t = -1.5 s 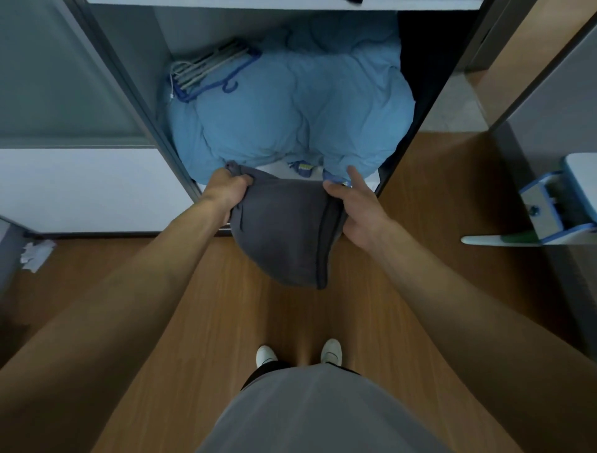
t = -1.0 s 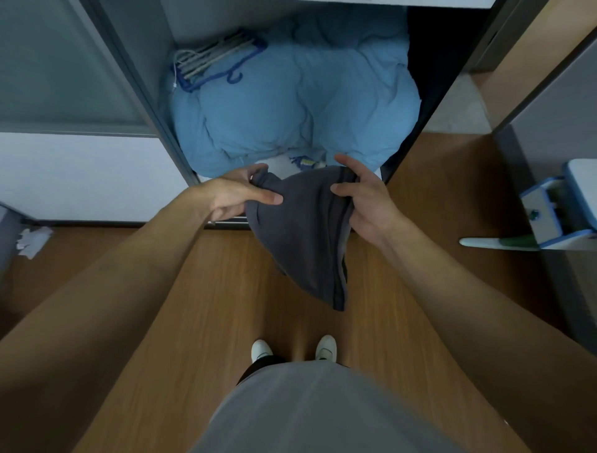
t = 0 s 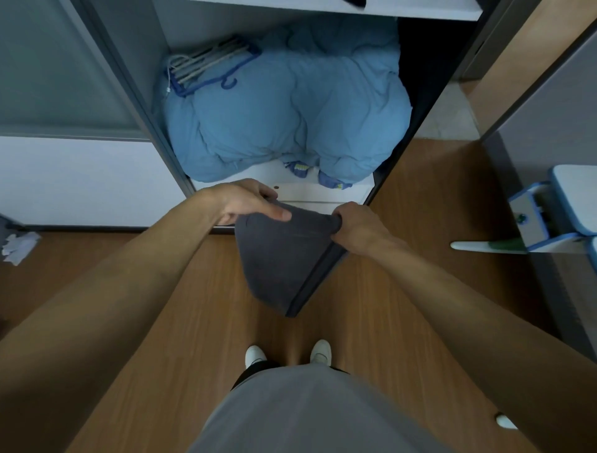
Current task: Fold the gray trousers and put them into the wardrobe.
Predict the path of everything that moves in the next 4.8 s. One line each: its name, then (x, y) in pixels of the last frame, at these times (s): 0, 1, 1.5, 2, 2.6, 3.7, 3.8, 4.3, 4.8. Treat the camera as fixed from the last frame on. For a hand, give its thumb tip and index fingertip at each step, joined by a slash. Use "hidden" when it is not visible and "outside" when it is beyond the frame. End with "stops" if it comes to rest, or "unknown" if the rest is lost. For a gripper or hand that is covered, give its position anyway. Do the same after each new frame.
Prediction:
gray trousers: (285, 254) (308, 213) (291, 197) (286, 221) (298, 211) (277, 231) (277, 234) (305, 216) (324, 212)
left hand: (290, 220)/(278, 200) (287, 168)/(284, 163) (247, 131)/(266, 130) (239, 142)/(243, 162) (276, 204)/(272, 188) (266, 175)/(278, 182) (257, 178)/(266, 189) (275, 229)/(274, 181) (305, 184)/(308, 179)
right hand: (336, 236)/(335, 232) (355, 200)/(359, 184) (314, 200)/(314, 183) (327, 179)/(314, 177) (338, 164)/(315, 167) (332, 210)/(325, 210) (328, 204)/(321, 202) (328, 182)/(325, 179) (379, 174)/(380, 179)

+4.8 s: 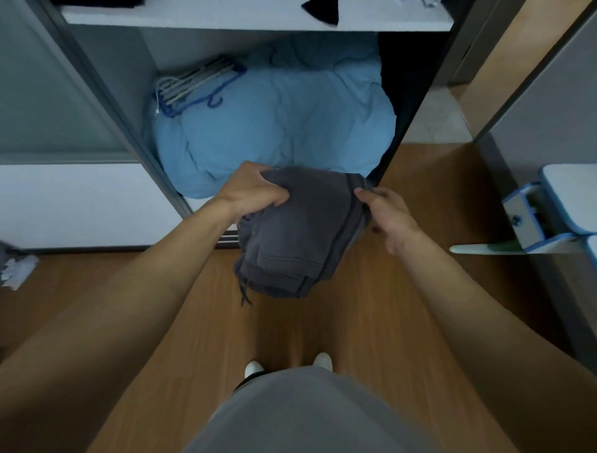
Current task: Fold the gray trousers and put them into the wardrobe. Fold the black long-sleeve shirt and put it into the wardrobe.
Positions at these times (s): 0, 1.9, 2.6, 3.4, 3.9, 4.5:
gray trousers: (298, 229) outside outside outside outside outside
black long-sleeve shirt: (323, 9) (323, 9) (323, 9) (323, 9) (323, 9) outside
left hand: (278, 202)/(281, 197) outside outside outside outside outside
right hand: (355, 187)/(358, 192) outside outside outside outside outside

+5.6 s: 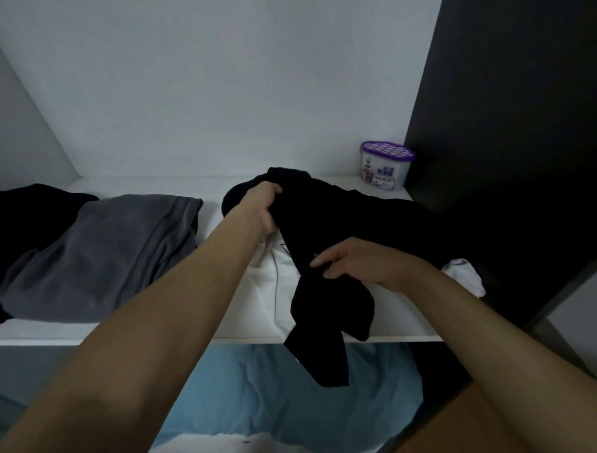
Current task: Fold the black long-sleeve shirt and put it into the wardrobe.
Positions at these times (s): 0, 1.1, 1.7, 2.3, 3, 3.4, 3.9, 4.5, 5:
black long-sleeve shirt: (331, 224) (161, 349) outside outside outside outside outside outside outside
left hand: (288, 191)/(294, 193) (9, 350)/(8, 389) outside unknown
right hand: (321, 274)/(308, 269) (178, 314)/(151, 266) outside unknown

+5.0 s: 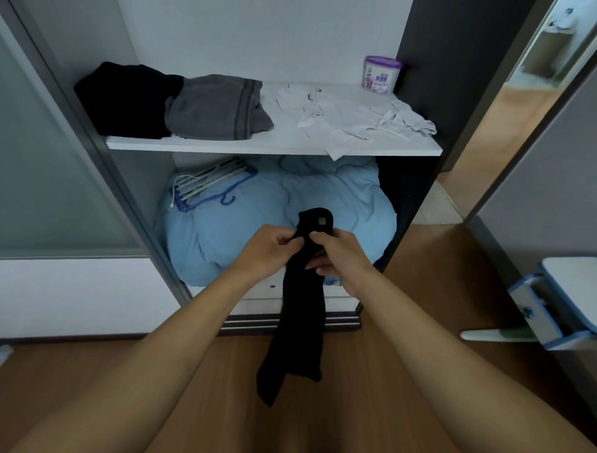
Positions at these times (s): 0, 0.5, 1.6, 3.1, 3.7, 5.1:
black long-sleeve shirt: (302, 308) (293, 307) (290, 313) (279, 313) (286, 313) (308, 349)
left hand: (301, 239)/(289, 256) (307, 257)/(293, 265) (295, 245)/(290, 235) (226, 262)/(229, 270) (249, 254)/(242, 268) (248, 345)/(250, 356)
right hand: (312, 233)/(307, 236) (306, 233)/(304, 244) (313, 244)/(330, 256) (326, 274)/(313, 278) (305, 253)/(322, 270) (284, 308)/(289, 310)

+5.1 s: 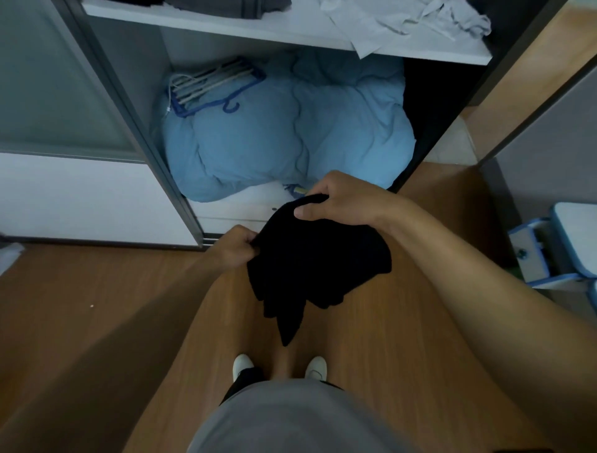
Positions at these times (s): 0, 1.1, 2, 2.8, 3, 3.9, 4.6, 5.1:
black long-sleeve shirt: (312, 257) (310, 266) (331, 252) (312, 246) (299, 268) (295, 252) (307, 261) (302, 261)
left hand: (251, 251)/(253, 259) (265, 221)/(269, 228) (322, 258)/(322, 241) (294, 228)/(298, 229) (292, 213)/(305, 224) (283, 187)/(296, 204) (292, 212)/(296, 217) (282, 226)/(290, 227)
right hand: (294, 212)/(297, 215) (304, 229)/(295, 224) (308, 199)/(292, 191) (367, 176)/(347, 190) (337, 228)/(323, 240) (312, 251)/(316, 226) (347, 215)/(331, 222) (328, 223)/(319, 229)

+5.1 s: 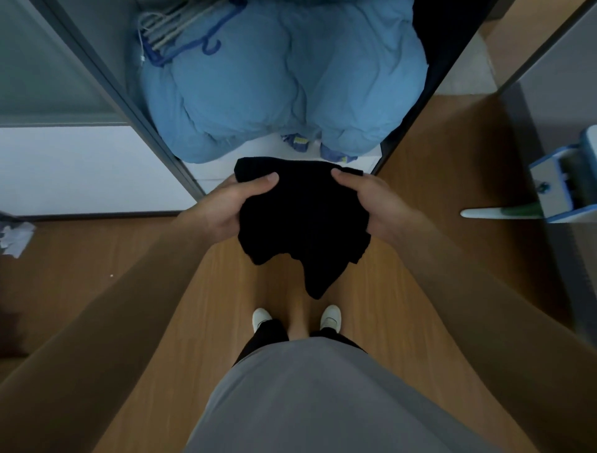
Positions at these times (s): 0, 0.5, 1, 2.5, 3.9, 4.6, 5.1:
black long-sleeve shirt: (304, 215) (293, 198) (286, 197) (288, 208) (287, 192) (318, 206) (286, 199)
left hand: (278, 178)/(288, 178) (258, 159)/(271, 159) (245, 151)/(270, 149) (265, 143)/(268, 157) (253, 156)/(260, 166) (293, 178)/(292, 172) (255, 141)/(270, 154)
right hand: (329, 170)/(320, 178) (335, 180)/(327, 179) (336, 151)/(351, 182) (306, 174)/(306, 166) (324, 185)/(326, 169) (333, 159)/(333, 147) (317, 185)/(314, 178)

